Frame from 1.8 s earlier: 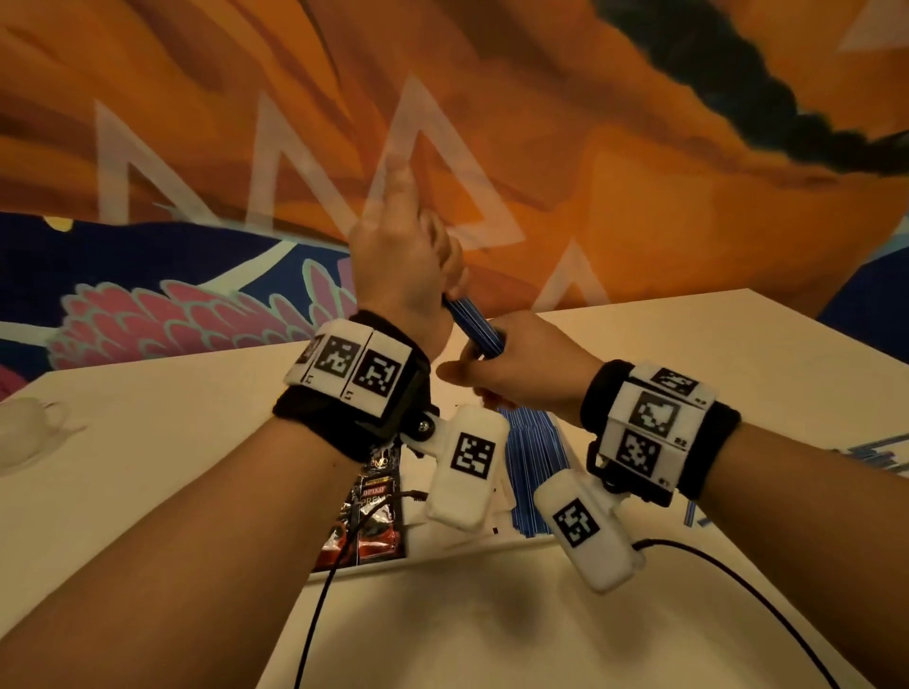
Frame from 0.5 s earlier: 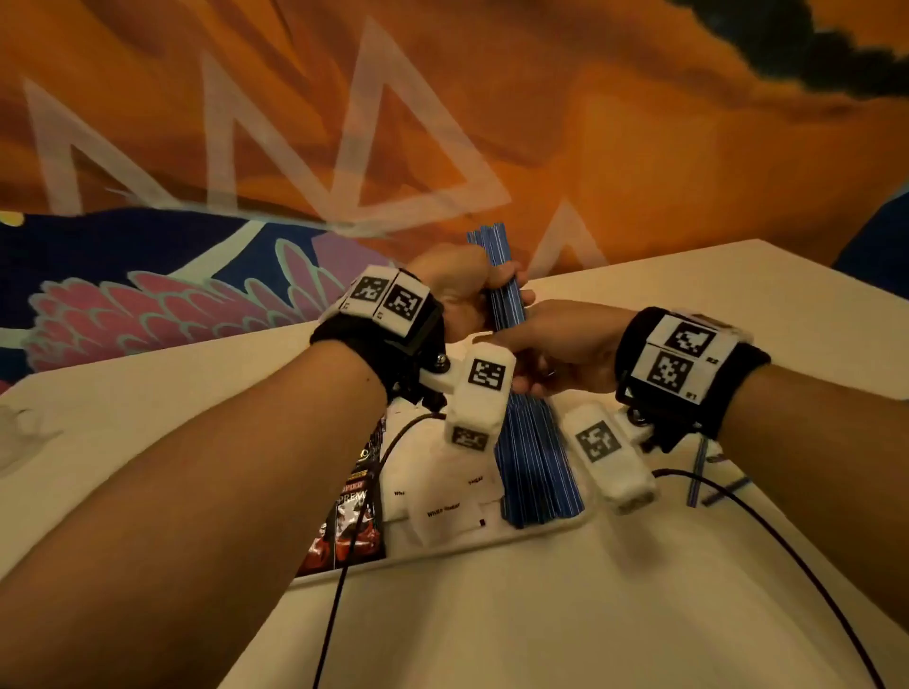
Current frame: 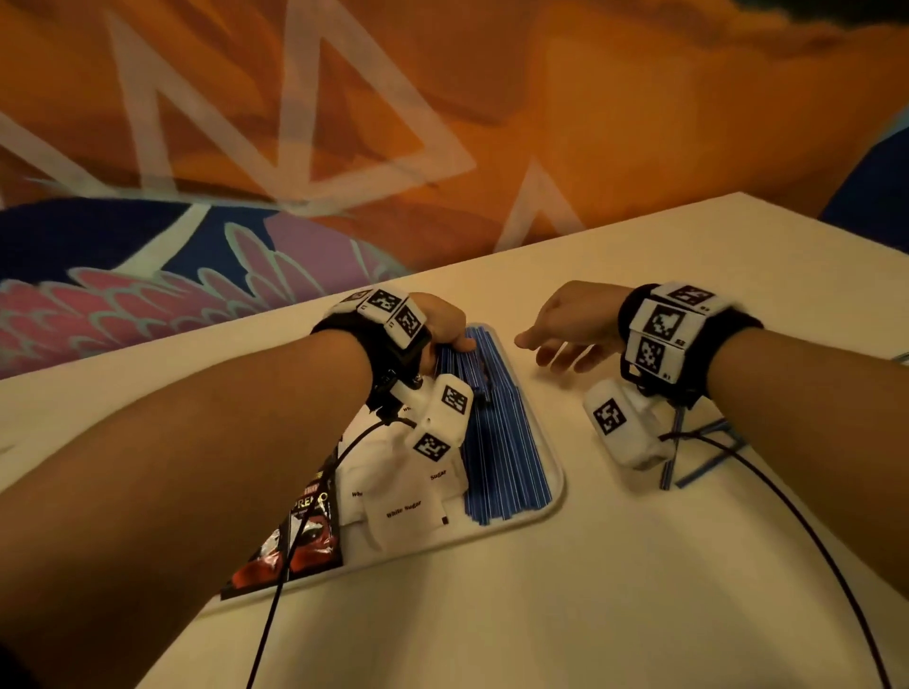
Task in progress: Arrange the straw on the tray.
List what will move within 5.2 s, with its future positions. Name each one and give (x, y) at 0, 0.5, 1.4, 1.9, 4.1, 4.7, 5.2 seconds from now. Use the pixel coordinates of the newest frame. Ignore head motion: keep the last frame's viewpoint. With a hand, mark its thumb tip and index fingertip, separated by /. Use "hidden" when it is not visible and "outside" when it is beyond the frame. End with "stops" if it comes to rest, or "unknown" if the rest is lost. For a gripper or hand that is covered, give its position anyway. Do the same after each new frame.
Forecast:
bundle of blue straws: (462, 365) (480, 363) (480, 366) (485, 372) hidden hidden hidden
left hand: (468, 350)/(467, 350) (470, 347)/(467, 366) (479, 361)/(464, 344) (487, 397)/(483, 369) (859, 463)/(796, 393) (844, 455)/(809, 413) (825, 423)/(801, 366)
right hand: (513, 342)/(531, 352) (511, 350)/(527, 356) (492, 381)/(491, 354) (496, 396)/(483, 354) outside outside (846, 453)/(854, 403)

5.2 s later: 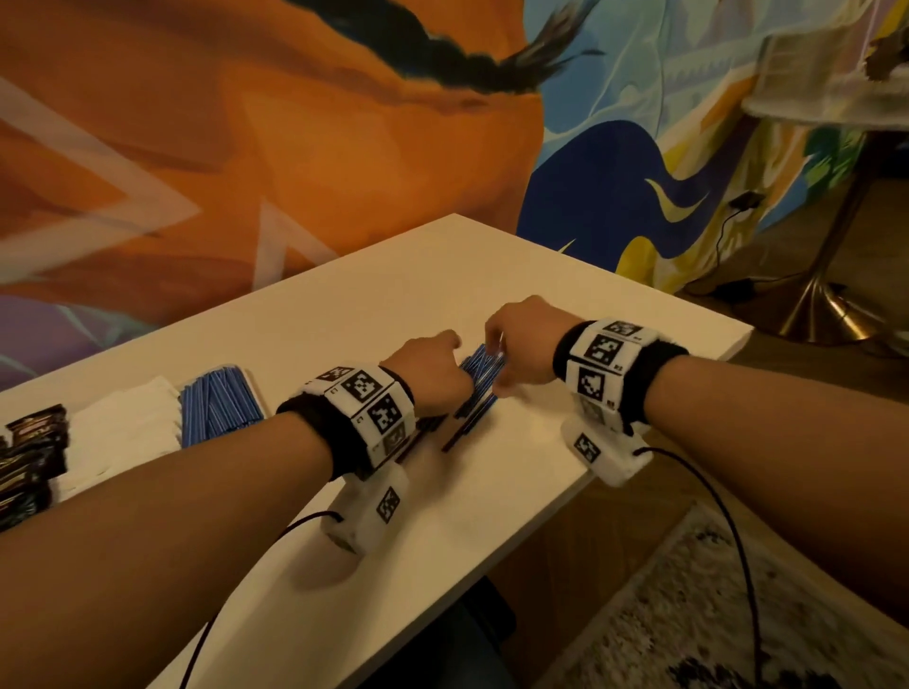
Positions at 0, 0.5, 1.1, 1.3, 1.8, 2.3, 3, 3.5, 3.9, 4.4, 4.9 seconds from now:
bundle of blue straws: (476, 378) (463, 369) (475, 368) (469, 367) (413, 351) (329, 350) (192, 349) (108, 334) outside outside outside
few blue straws: (472, 420) (472, 420) (472, 420) (472, 420) (472, 420) (472, 420) (377, 473) (188, 347) outside hidden hidden
single blue straw: hidden hidden hidden hidden (504, 356) (447, 357) (359, 452) (237, 339) (65, 320) (57, 336) hidden
left hand: (470, 375)/(461, 338) (463, 392)/(446, 387) (460, 394)/(446, 392) (454, 404)/(445, 395) (405, 378)/(400, 390) (329, 360)/(350, 357) (207, 297)/(210, 339) (99, 262)/(155, 308) outside outside/(37, 301) outside
right hand: (492, 392)/(498, 355) (466, 371)/(472, 354) (512, 341)/(507, 322) (504, 335)/(496, 320) (489, 357)/(492, 344) (448, 363)/(455, 359) (381, 473)/(386, 462) (174, 345)/(190, 355) outside outside (8, 276)/(16, 342)

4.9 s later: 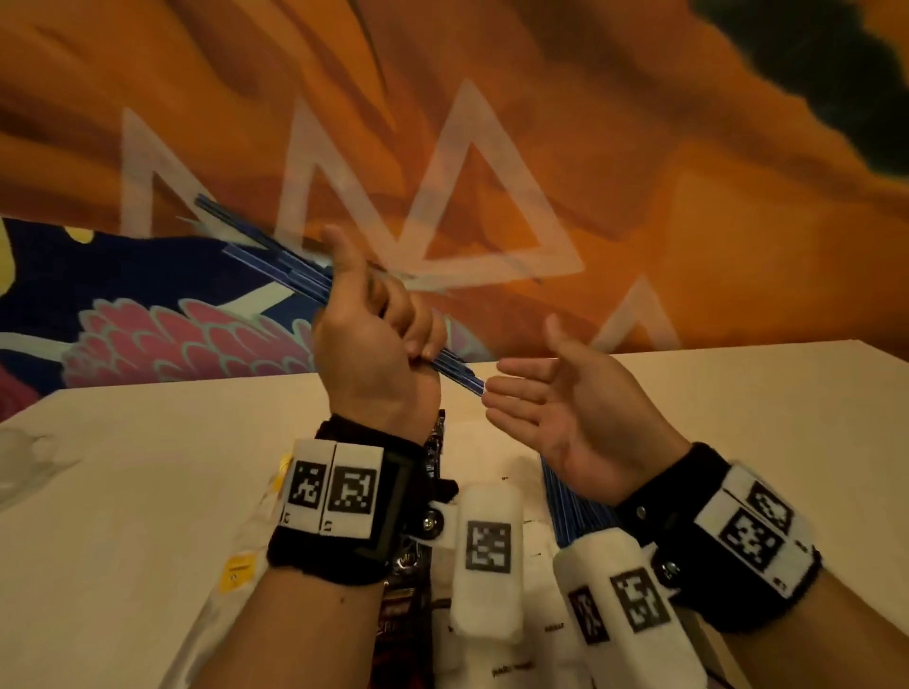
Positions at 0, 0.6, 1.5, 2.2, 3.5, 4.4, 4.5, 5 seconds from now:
bundle of blue straws: (348, 296) (470, 315) (501, 359) (524, 351) (476, 348) (641, 424) (619, 458) (644, 592)
left hand: (342, 228)/(381, 322) (496, 323)/(468, 373) (512, 352)/(486, 371) (577, 370)/(523, 362) (439, 262)/(450, 293) (652, 385)/(653, 395) (642, 434)/(635, 439) (659, 573)/(644, 570)
right hand: (543, 315)/(493, 365) (545, 272)/(537, 261) (519, 368)/(496, 314) (569, 365)/(572, 378) (488, 393)/(509, 415) (612, 511)/(628, 517) (660, 531)/(659, 528) (708, 600)/(709, 599)

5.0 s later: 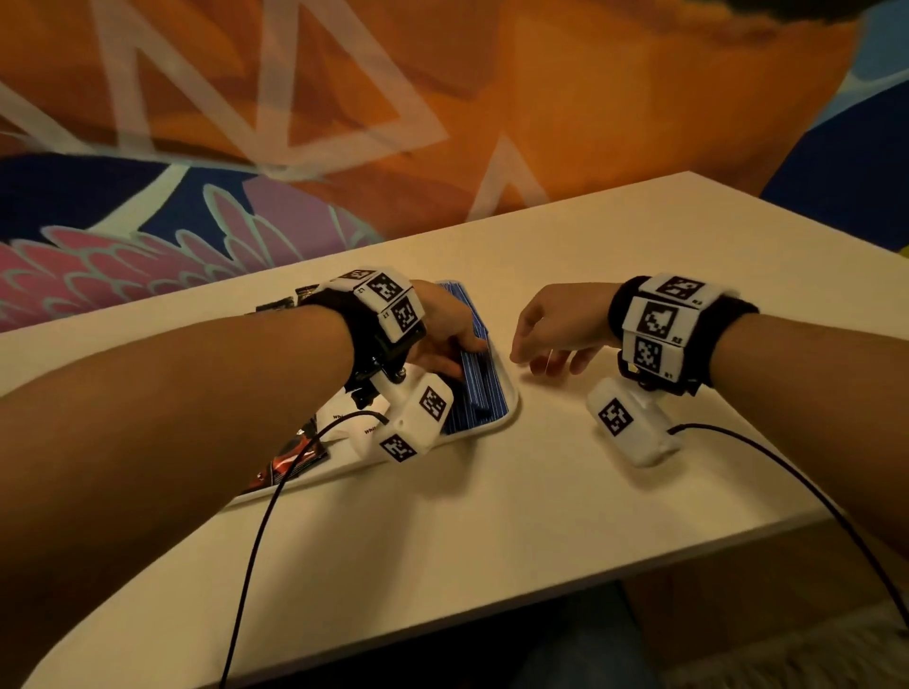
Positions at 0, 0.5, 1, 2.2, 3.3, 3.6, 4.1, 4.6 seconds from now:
white tray with sachets: (341, 405) (341, 405) (341, 405) (341, 405) (341, 405) (341, 405) (319, 388) (303, 327)
left hand: (480, 350)/(477, 354) (467, 357)/(448, 359) (445, 348)/(429, 351) (422, 344)/(428, 318) (288, 325)/(287, 321) (127, 415)/(109, 416) (126, 475)/(144, 449) (162, 389)/(176, 382)
right hand: (509, 356)/(516, 360) (494, 368)/(506, 362) (476, 379)/(468, 332) (464, 355)/(457, 312) (463, 335)/(472, 319) (490, 350)/(496, 327) (501, 376)/(491, 337) (459, 305)/(459, 289)

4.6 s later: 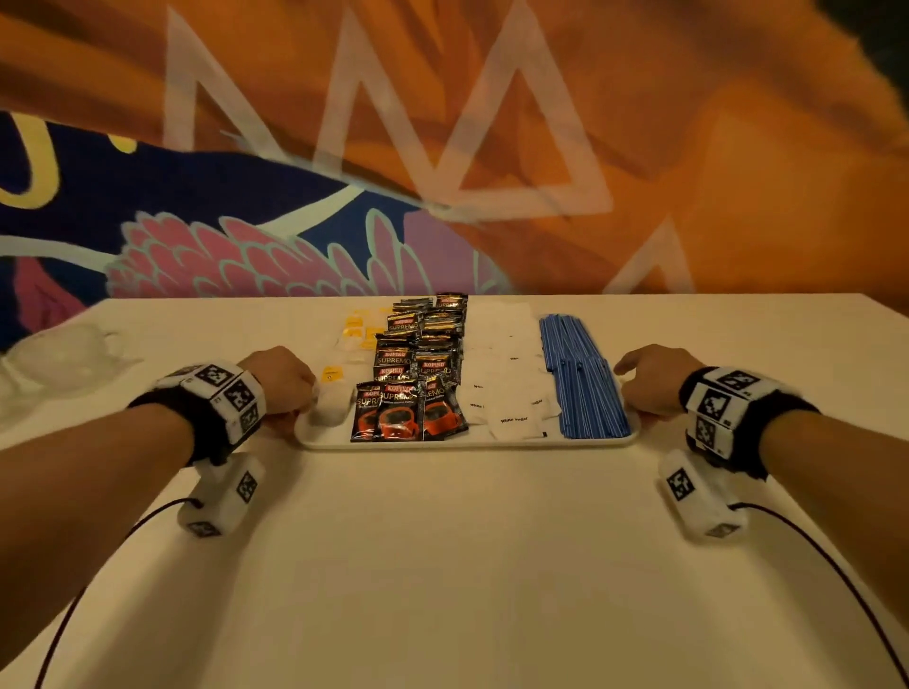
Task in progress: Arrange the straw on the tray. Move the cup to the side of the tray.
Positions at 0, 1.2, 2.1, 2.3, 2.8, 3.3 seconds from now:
white tray with sachets: (466, 378) (453, 341) (415, 317) stops
clear glass cup: (11, 386) (11, 386) (11, 386) (11, 386) (11, 386) outside
left hand: (308, 402)/(316, 396) (314, 347)/(316, 347) (174, 330)/(176, 334) (37, 348)/(33, 348) outside outside
right hand: (623, 392)/(616, 371) (573, 344)/(580, 337) (414, 296)/(429, 312) (252, 317)/(267, 324) (94, 343)/(121, 328) (98, 350)/(113, 353)

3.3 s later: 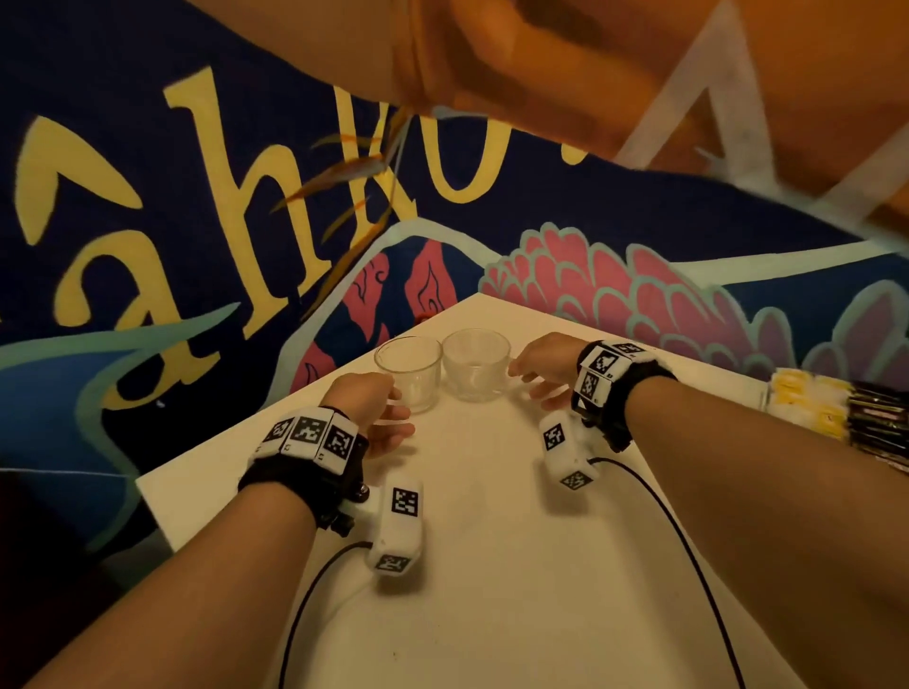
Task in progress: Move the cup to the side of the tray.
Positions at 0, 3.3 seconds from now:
clear glass cup: (409, 374) outside
frosted glass cup: (476, 364) outside
left hand: (389, 385)/(401, 397) outside
right hand: (510, 370)/(513, 373) outside

